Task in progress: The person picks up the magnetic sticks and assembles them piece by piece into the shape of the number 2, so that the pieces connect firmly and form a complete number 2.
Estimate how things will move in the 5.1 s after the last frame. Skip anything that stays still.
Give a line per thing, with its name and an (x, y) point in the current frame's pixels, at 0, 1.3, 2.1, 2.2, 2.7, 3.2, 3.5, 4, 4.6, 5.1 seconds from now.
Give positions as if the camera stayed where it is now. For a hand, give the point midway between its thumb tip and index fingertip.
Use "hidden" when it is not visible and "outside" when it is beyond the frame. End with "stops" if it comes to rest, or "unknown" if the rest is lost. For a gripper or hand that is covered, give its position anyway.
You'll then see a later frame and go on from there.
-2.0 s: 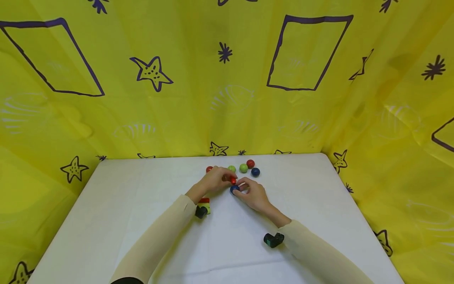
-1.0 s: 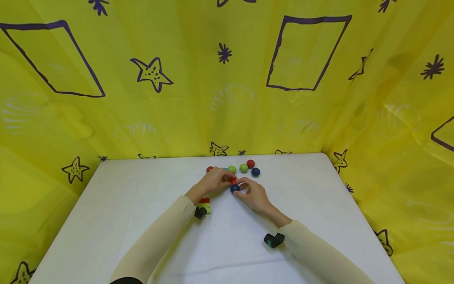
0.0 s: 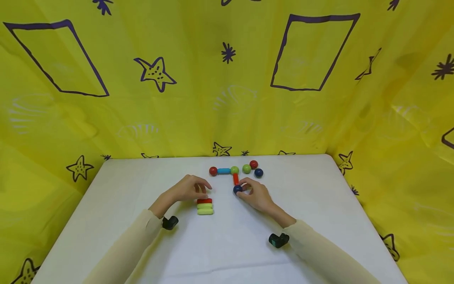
red magnetic stick: (204, 201) (206, 195) (207, 191) (207, 191) (213, 190) (222, 189) (225, 189) stops
left hand: (212, 194) (210, 196) (211, 194) (211, 193) (218, 191) (226, 190) (229, 190) stops

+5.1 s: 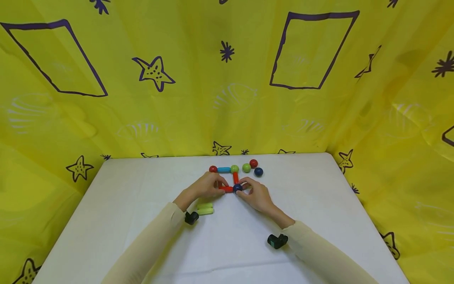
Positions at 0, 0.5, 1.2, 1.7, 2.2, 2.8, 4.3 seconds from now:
green magnetic ball: (246, 168) (246, 168) (246, 168) (246, 168) (246, 168) (247, 167) (225, 164)
left hand: (230, 191) (229, 188) (232, 173) (241, 163) (251, 165) (252, 168) (229, 164)

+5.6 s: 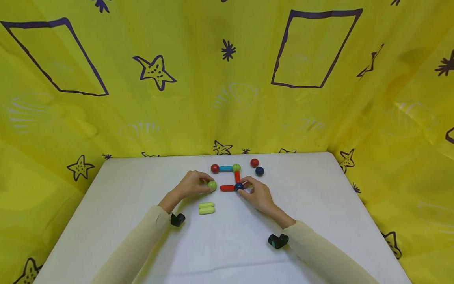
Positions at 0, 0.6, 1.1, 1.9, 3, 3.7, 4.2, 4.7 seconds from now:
right hand: (243, 188) (241, 184) (241, 182) (240, 180) (242, 180) (232, 185) (214, 200) (206, 204)

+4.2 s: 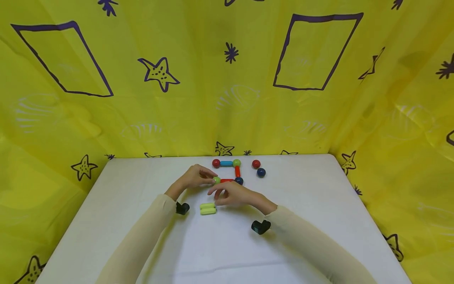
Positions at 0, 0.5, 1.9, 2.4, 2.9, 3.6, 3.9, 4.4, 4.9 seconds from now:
light green magnetic stick: (207, 206) (207, 206) (216, 203) (225, 199) (229, 197) (224, 195) (221, 193) (218, 191) (217, 192)
right hand: (216, 200) (208, 205) (217, 205) (227, 200) (231, 197) (226, 193) (223, 191) stops

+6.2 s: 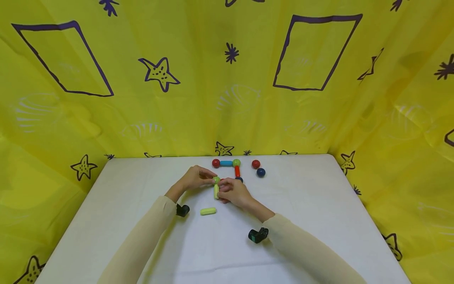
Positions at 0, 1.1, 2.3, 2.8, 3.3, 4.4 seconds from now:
right hand: (220, 190) (251, 189) (265, 174) (264, 171) (263, 172) (263, 175)

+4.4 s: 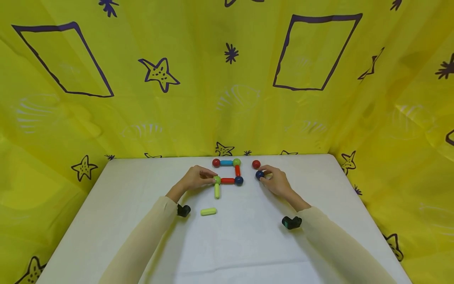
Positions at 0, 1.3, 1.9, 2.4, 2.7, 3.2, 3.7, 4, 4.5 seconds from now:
dark blue magnetic ball: (260, 174) (246, 186) (229, 196) (223, 201) (221, 202) (217, 202) stops
right hand: (263, 175) (250, 187) (233, 198) (225, 202) (223, 202) (219, 202) stops

